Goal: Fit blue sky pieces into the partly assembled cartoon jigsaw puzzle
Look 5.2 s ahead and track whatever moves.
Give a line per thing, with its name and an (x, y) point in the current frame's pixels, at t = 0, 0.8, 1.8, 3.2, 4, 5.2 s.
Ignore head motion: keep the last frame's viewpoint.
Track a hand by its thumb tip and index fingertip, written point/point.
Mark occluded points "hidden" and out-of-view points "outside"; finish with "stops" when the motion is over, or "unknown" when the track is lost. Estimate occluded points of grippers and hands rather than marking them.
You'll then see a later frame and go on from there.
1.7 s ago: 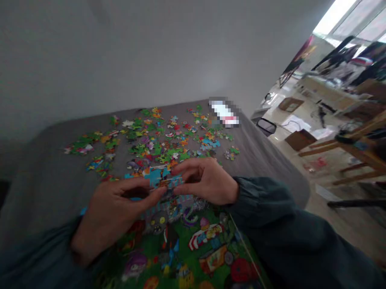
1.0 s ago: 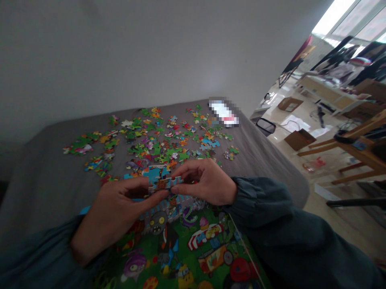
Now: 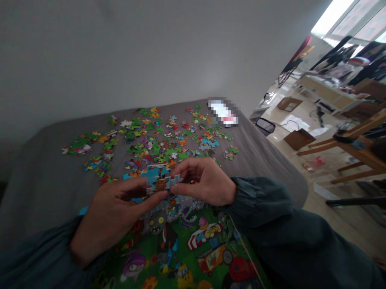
joined blue sky puzzle pieces: (156, 177) (154, 175) (144, 163) (146, 171) (153, 192) (154, 187)
blue-grey puzzle piece: (174, 181) (173, 180) (164, 168) (168, 175) (168, 189) (170, 185)
left hand: (166, 192)/(147, 209) (167, 192)/(144, 209) (157, 178)/(149, 194) (161, 184)/(152, 199) (166, 194)/(168, 196) (147, 193)/(153, 187)
right hand: (165, 197)/(171, 180) (165, 198)/(167, 181) (168, 204)/(169, 176) (167, 186)/(165, 168) (162, 199)/(165, 196) (164, 192)/(165, 190)

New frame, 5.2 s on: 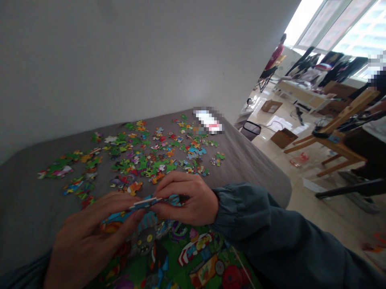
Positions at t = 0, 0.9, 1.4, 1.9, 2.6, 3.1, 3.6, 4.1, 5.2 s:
joined blue sky puzzle pieces: (139, 206) (138, 211) (137, 206) (135, 193) (136, 188) (129, 184) (130, 185) (135, 189) (136, 194)
left hand: (133, 212)/(139, 205) (137, 212)/(146, 210) (136, 210)/(137, 210) (134, 198)/(134, 205) (136, 195)/(136, 201) (134, 191)/(132, 196) (136, 192)/(132, 194) (140, 196)/(137, 202) (136, 197)/(138, 201)
right hand: (148, 210)/(151, 207) (147, 223)/(148, 213) (176, 161)/(173, 163) (171, 239)/(172, 209) (163, 234)/(158, 218) (159, 215)/(153, 217) (154, 212)/(152, 195) (156, 211)/(156, 206) (157, 208)/(160, 208)

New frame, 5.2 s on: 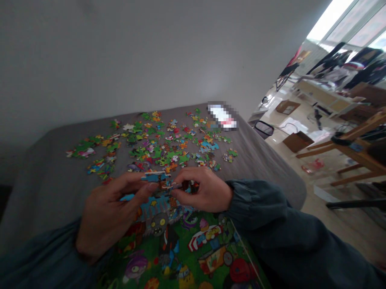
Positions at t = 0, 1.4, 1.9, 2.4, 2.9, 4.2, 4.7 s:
left hand: (154, 180)/(155, 184) (149, 178)/(150, 184) (148, 179)/(148, 187) (148, 180)/(142, 192) (149, 179)/(138, 197) (148, 181)/(146, 190) (147, 180)/(151, 181)

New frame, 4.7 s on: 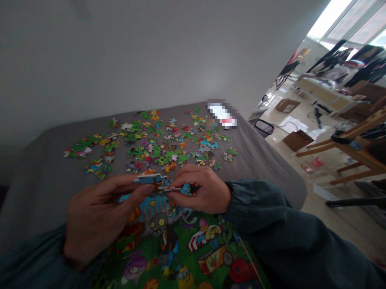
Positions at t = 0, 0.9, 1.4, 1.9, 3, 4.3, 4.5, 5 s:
joined blue sky puzzle pieces: (149, 180) (147, 177) (147, 171) (150, 175) (156, 178) stops
blue-grey puzzle piece: (170, 189) (177, 181) (181, 177) (183, 173) (172, 183) stops
left hand: (145, 180)/(149, 181) (144, 180)/(141, 184) (154, 178)/(153, 179) (159, 180)/(157, 181) (160, 185)/(158, 184) (156, 183)/(154, 184) (155, 184)/(153, 185) (157, 181)/(154, 183)
right hand: (167, 195)/(168, 195) (192, 211)/(186, 201) (182, 191)/(188, 177) (182, 179)/(186, 168) (174, 186)/(173, 183) (173, 190)/(167, 175) stops

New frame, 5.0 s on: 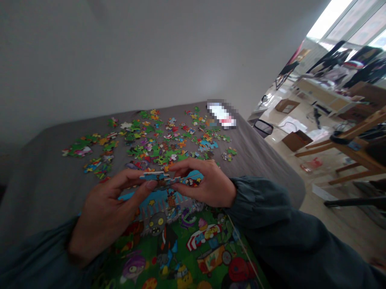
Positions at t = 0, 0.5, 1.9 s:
left hand: (156, 180)/(153, 182) (150, 180)/(149, 181) (149, 176)/(151, 175)
right hand: (173, 188)/(167, 173) (178, 176)/(171, 164) (175, 169)/(160, 159)

